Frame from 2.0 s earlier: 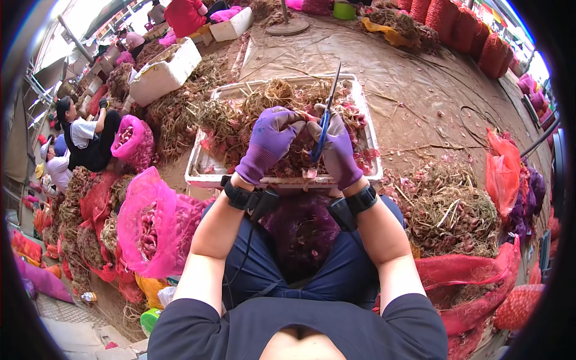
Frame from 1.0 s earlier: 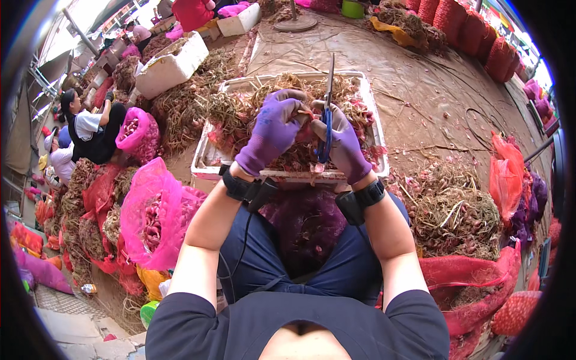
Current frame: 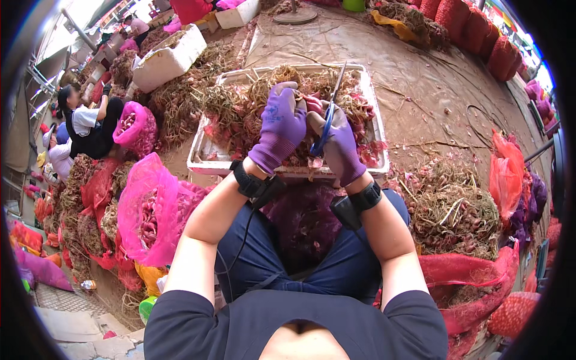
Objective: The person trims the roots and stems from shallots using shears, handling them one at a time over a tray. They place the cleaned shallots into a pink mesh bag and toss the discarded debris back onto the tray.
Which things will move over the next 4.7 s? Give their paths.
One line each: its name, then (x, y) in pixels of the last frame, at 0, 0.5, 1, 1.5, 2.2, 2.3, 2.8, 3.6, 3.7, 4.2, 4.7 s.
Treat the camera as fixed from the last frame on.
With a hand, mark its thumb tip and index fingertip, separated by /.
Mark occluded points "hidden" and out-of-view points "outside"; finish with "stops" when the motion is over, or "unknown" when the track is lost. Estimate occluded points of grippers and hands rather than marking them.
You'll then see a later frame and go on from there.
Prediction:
blue-handled shears: (330, 108) (324, 106) (317, 108) (343, 108) (354, 93) (352, 92) (314, 115) (319, 122) (319, 122) (321, 110) (307, 119)
cluster of red shallots: (312, 105) (309, 106) (307, 116) (324, 103) (301, 118) (294, 117) (266, 96) (290, 104) (289, 99) (276, 96) (263, 93)
left hand: (301, 101)/(298, 93) (304, 111)/(308, 104) (303, 108)/(303, 105) (291, 101)/(296, 95) (289, 107)/(299, 108) (282, 104)/(292, 106) (253, 81)/(263, 88) (281, 86)/(288, 97) (281, 84)/(289, 93) (264, 80)/(264, 94) (252, 77)/(255, 89)
right hand: (311, 113)/(314, 104) (314, 118)/(304, 106) (307, 131)/(297, 111) (329, 105)/(324, 102) (334, 96)/(328, 94) (339, 91)/(333, 88) (302, 141)/(318, 115) (308, 132)/(322, 126) (309, 129)/(320, 128) (303, 135)/(327, 108) (294, 139)/(311, 119)

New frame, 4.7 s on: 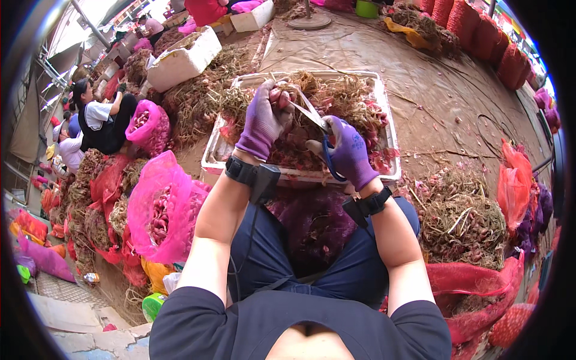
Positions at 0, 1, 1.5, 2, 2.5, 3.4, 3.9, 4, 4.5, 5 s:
blue-handled shears: (322, 125) (324, 132) (317, 128) (316, 129) (326, 124) (318, 135) (313, 139) (313, 139) (344, 121) (360, 117)
cluster of red shallots: (280, 98) (285, 119) (284, 110) (288, 111) (285, 113) (273, 127) (273, 127) (274, 125) (302, 124) (331, 124)
left hand: (269, 82)/(272, 93) (284, 99)/(291, 108) (277, 95)/(288, 101) (274, 94)/(287, 97) (274, 94)/(293, 102) (277, 107)/(283, 116) (276, 105)/(276, 121) (275, 103)/(276, 120) (327, 120)/(337, 116) (333, 147)/(320, 105)
right hand: (309, 144)/(326, 125) (318, 148)/(328, 135) (307, 152)/(322, 131) (304, 149)/(322, 136) (313, 141)/(333, 126) (315, 147)/(327, 135) (310, 152)/(321, 145) (309, 151)/(321, 145) (333, 121)/(329, 125) (345, 114)/(335, 116)

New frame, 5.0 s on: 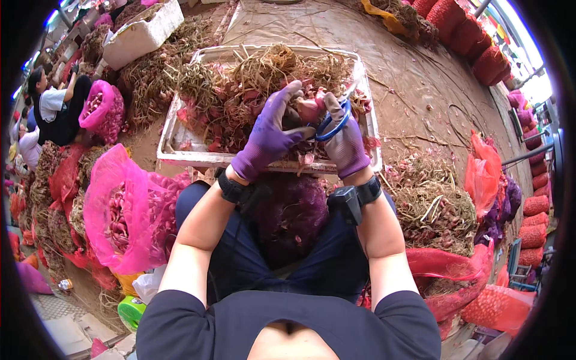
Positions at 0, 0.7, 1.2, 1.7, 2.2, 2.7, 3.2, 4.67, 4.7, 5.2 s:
left hand: (312, 135)/(299, 85) (291, 120)/(297, 107) (297, 114)/(303, 104) (301, 120)/(303, 114) (295, 116)/(301, 114) (292, 110)/(300, 113) (307, 127)/(306, 99) (314, 132)/(314, 126) (319, 135)/(321, 130) (290, 104)/(291, 88)
right hand: (327, 98)/(315, 99) (326, 96)/(317, 107) (333, 99)/(322, 103) (327, 95)/(334, 91) (318, 100)/(335, 90) (326, 98)/(330, 94) (335, 99)/(326, 99) (334, 104)/(326, 107) (335, 104)/(326, 107) (321, 104)/(322, 98)

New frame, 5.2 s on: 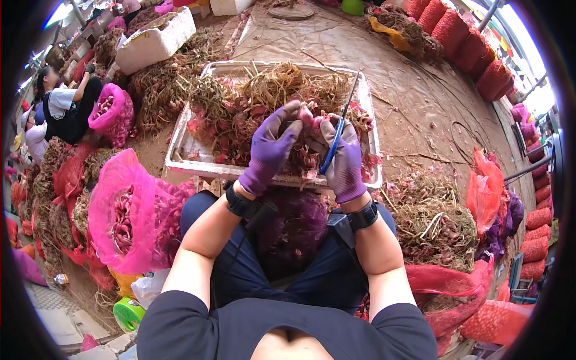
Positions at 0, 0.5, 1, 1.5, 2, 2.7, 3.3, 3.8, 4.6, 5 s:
blue-handled shears: (342, 121) (338, 118) (336, 116) (292, 147) (294, 145) (323, 134) (340, 125) (329, 126) (336, 128) (321, 129)
cluster of red shallots: (311, 121) (308, 123) (297, 111) (268, 91) (266, 90) (297, 124) (310, 138) stops
left hand: (297, 120)/(299, 105) (291, 124)/(296, 119) (299, 123)/(301, 113) (264, 105)/(263, 91) (261, 100)/(266, 87) (297, 129)/(299, 118) (308, 147)/(313, 133) (310, 149)/(312, 133) (311, 153)/(311, 137) (307, 152)/(307, 140)
right hand: (327, 122)/(328, 116) (321, 121)/(329, 112) (322, 118)/(321, 114) (292, 157)/(283, 159) (303, 146)/(282, 157) (312, 138)/(323, 116) (326, 130)/(340, 114) (321, 135)/(328, 119) (318, 130)/(329, 122) (311, 141)/(322, 124)

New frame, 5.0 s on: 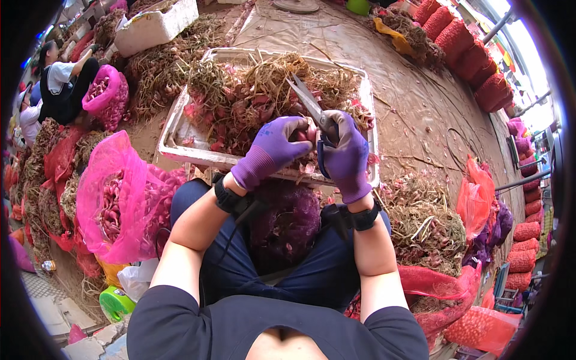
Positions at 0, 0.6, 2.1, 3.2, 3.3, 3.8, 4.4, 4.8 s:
blue-handled shears: (324, 123) (322, 120) (340, 120) (353, 119) (359, 117) (327, 122) (343, 120) (341, 124)
cluster of red shallots: (309, 133) (310, 130) (312, 143) (317, 135) (323, 140) (308, 136) (310, 140) (316, 141)
left hand: (307, 146)/(307, 133) (311, 142)/(314, 126) (305, 149)/(324, 117) (328, 148)/(328, 116) (328, 161)/(342, 135) (315, 152)/(325, 133) (306, 157)/(319, 124) (316, 160)/(330, 108)
right hand: (312, 134)/(326, 118) (312, 130)/(325, 118) (324, 135)/(322, 118) (335, 130)/(341, 113) (338, 124)/(345, 107) (319, 132)/(324, 113) (327, 132)/(326, 119) (324, 133)/(326, 117)

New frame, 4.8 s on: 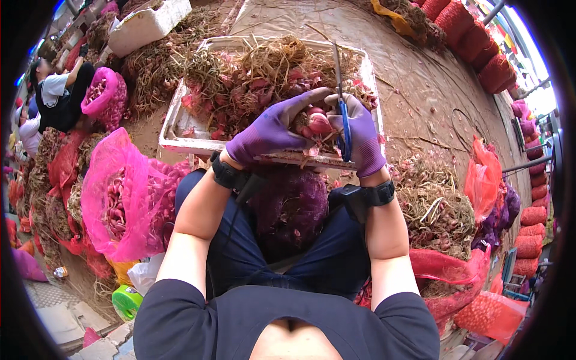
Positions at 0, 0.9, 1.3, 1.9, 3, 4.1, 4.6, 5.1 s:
blue-handled shears: (342, 104) (331, 106) (346, 100) (352, 96) (323, 107) (350, 95) (339, 106) (366, 106)
cluster of red shallots: (317, 123) (308, 114) (303, 102) (301, 97) (267, 75) (311, 104) (305, 116) (317, 103)
left hand: (318, 143)/(329, 89) (316, 134)/(331, 97) (307, 117)/(315, 96) (296, 107)/(311, 91) (276, 87)/(275, 62) (314, 124)/(314, 85) (306, 106)/(314, 103) (285, 91)/(297, 91)
right hand: (325, 114)/(326, 98) (317, 116)/(323, 90) (326, 103)/(335, 86) (329, 100)/(340, 88) (306, 125)/(322, 116) (328, 101)/(333, 89) (315, 111)/(328, 95) (335, 103)/(350, 91)

